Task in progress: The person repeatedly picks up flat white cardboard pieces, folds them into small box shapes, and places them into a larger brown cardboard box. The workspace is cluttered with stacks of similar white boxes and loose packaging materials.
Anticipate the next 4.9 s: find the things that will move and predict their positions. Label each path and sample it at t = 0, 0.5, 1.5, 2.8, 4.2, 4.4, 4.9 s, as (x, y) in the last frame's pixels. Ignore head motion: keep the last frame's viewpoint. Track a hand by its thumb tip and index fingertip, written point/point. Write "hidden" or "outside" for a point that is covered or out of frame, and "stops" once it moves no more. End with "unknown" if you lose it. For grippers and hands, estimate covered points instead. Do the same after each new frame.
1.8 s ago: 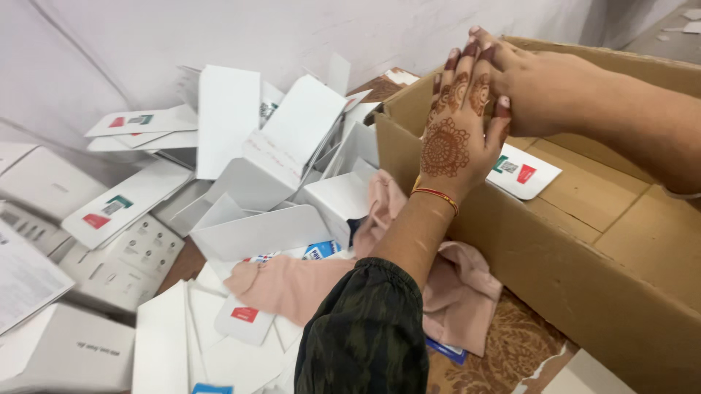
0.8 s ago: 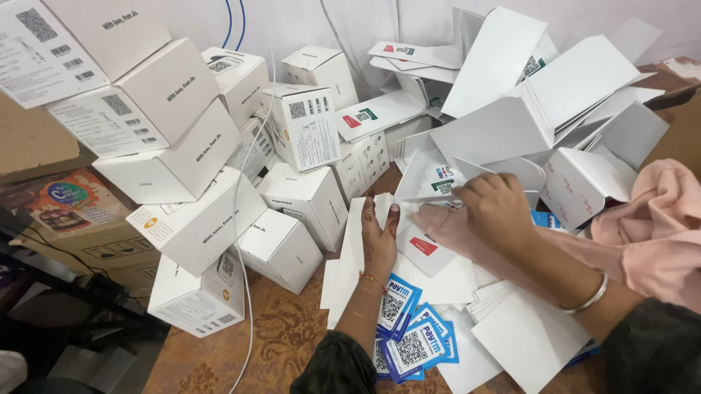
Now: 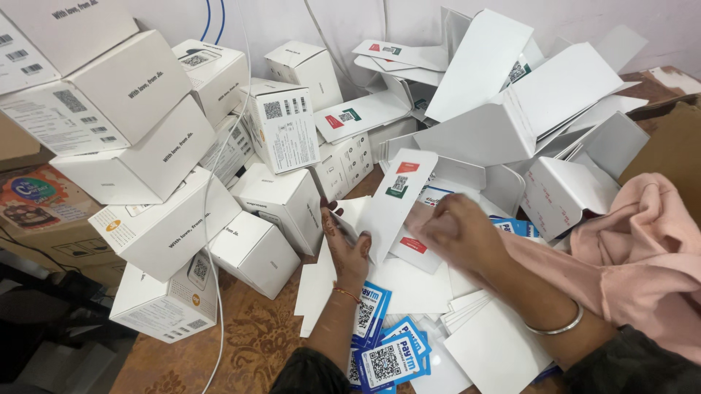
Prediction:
white folded QR code stand: (394, 202) (415, 233) (387, 232) (400, 230) (406, 229) (395, 218) (395, 223)
left hand: (366, 232)/(327, 201) (382, 257)/(359, 194) (403, 247)/(368, 194) (415, 224)/(417, 209) (371, 229)/(381, 216) (338, 213)/(387, 175) (290, 232)/(358, 176)
right hand: (431, 238)/(438, 217) (455, 200)/(451, 184) (386, 260)/(384, 240) (443, 212)/(445, 184) (442, 215)/(439, 173) (440, 216)/(424, 205) (430, 213)/(418, 200)

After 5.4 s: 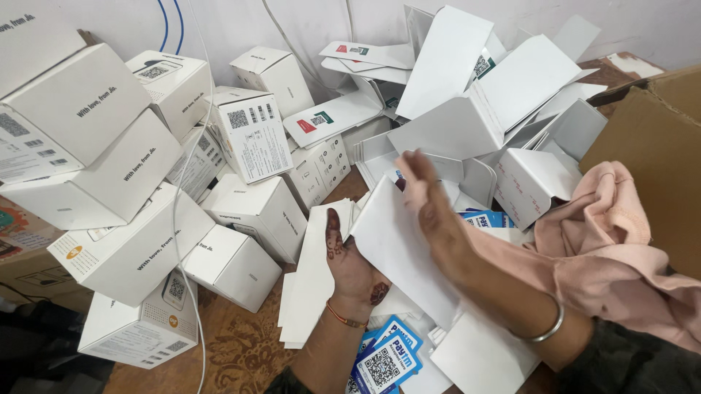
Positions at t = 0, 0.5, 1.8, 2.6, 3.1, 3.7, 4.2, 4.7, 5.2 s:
pink cloth: (597, 250) (598, 251) (537, 273) (537, 273) (537, 273) (537, 273) (537, 273) (537, 273) (580, 237)
white folded QR code stand: (400, 246) (360, 225) (437, 198) outside outside outside outside outside hidden
left hand: (329, 219)/(369, 202) (298, 223)/(337, 176) (306, 160)/(372, 173) outside outside outside outside (571, 155)/(566, 147) (350, 237)/(312, 221)
right hand: (433, 210)/(421, 159) (391, 262)/(388, 198) (555, 261)/(463, 220) outside outside outside outside (598, 202)/(604, 169) (381, 255)/(376, 233)

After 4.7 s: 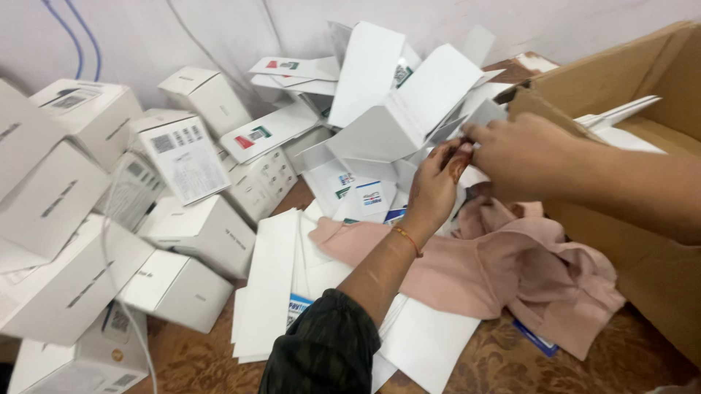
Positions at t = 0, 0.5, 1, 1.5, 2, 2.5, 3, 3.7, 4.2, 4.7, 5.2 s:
pink cloth: (498, 268) (489, 228) (475, 231) (475, 231) (474, 243) (486, 226) (484, 235) (487, 225) (502, 226) (506, 228) (471, 241)
flat white rectangular sheet: hidden (282, 243) (282, 242) (253, 254) (309, 258) (338, 281) (308, 258) (308, 190) (311, 222) (327, 243) (335, 229)
left hand: (466, 151)/(465, 143) (294, 247)/(255, 236) (297, 247)/(257, 235) (210, 226)/(248, 197) (271, 241)/(300, 207) (321, 250)/(335, 244) (294, 230)/(321, 222) (219, 220)/(240, 203) (230, 239)/(269, 205) (264, 235)/(294, 223) (262, 236)/(284, 233)
right hand: (492, 190)/(495, 160) (324, 260)/(318, 240) (339, 247)/(324, 238) (337, 209)/(327, 188) (288, 341)/(259, 300) (333, 212)/(337, 169) (301, 348)/(271, 263) (374, 168)/(372, 156) (377, 177)/(385, 170) (340, 237)/(360, 199) (259, 307)/(260, 252)

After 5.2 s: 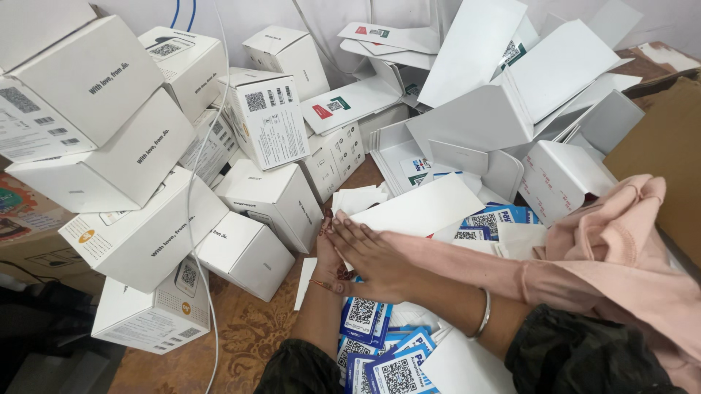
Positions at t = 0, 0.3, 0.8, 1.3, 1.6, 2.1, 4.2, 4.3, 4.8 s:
pink cloth: (597, 257) (592, 262) (636, 239) (641, 256) (597, 274) stops
flat white rectangular sheet: (411, 217) (411, 215) (404, 221) (399, 215) (381, 231) (588, 139) hidden hidden hidden
white folded QR code stand: (435, 228) (435, 228) (435, 228) (435, 228) (435, 228) (435, 228) (435, 228) (435, 228) (412, 214)
left hand: (327, 211)/(349, 212) (336, 211)/(361, 210) (343, 214)/(364, 211) (330, 192)/(350, 201) (302, 193)/(327, 201) (481, 155)/(469, 140) (631, 133)/(621, 111) (529, 159)/(523, 142) (359, 216)/(358, 208)
right hand: (331, 287)/(333, 228) (346, 269)/(344, 222) (417, 206)/(432, 172) (434, 198)/(468, 181) (460, 242)/(423, 155) outside (603, 178)/(632, 147) (536, 200)/(561, 172) (383, 244)/(410, 213)

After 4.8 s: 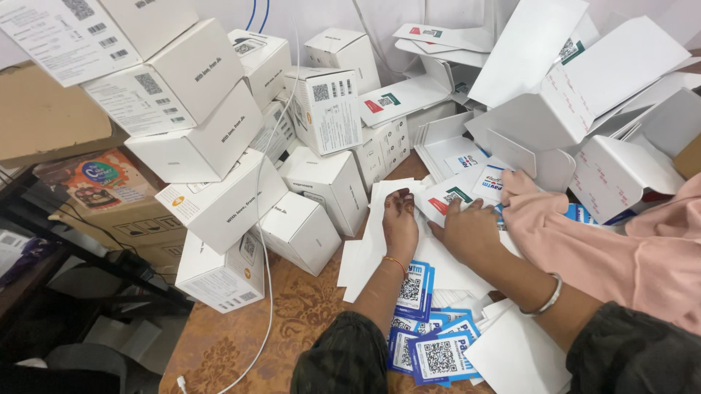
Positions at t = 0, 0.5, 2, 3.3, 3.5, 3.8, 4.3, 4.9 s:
pink cloth: (608, 241) (655, 226) (676, 250) (680, 240) (686, 241) (693, 245) (682, 245) (683, 248)
white folded QR code stand: (462, 194) (429, 165) (453, 215) (470, 188) (486, 190) (482, 222) (448, 186) (453, 194)
left hand: (408, 198)/(407, 191) (378, 184)/(415, 174) (426, 205)/(451, 200) (450, 210)/(441, 178) (472, 238)/(453, 175) (484, 255)/(446, 167) (437, 220)/(439, 197) (441, 220)/(439, 192)
right hand: (431, 224)/(459, 197) (442, 207)/(437, 194) (440, 242)/(426, 210) (457, 225)/(450, 208) (459, 212)/(451, 198) (454, 230)/(442, 209) (453, 238)/(456, 225) (459, 208)/(461, 190)

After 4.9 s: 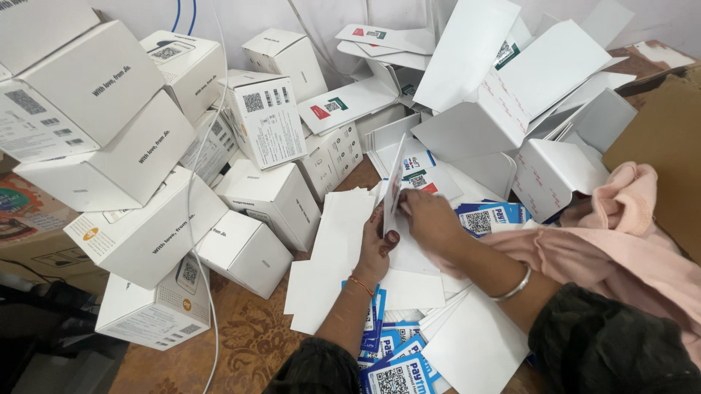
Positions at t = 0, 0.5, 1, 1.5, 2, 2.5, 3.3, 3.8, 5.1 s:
pink cloth: (608, 246) (617, 254) (603, 256) (610, 259) (620, 249) (619, 242) (610, 247) (610, 241) (674, 270)
white folded QR code stand: (399, 202) (355, 191) (378, 212) (399, 219) (405, 204) (435, 233) (411, 211) (373, 186) outside
left hand: (388, 230)/(386, 201) (350, 208)/(369, 194) (325, 196)/(368, 178) (340, 206)/(378, 189) (354, 191)/(399, 187) (384, 216)/(431, 220) (374, 200)/(404, 188) (359, 189)/(366, 180) outside
right hand: (406, 216)/(408, 198) (397, 276)/(379, 249) (426, 211)/(419, 212) (395, 266)/(383, 223) (426, 224)/(398, 204) (427, 234)/(416, 183) (402, 231)/(388, 184) (438, 171)/(439, 160) outside

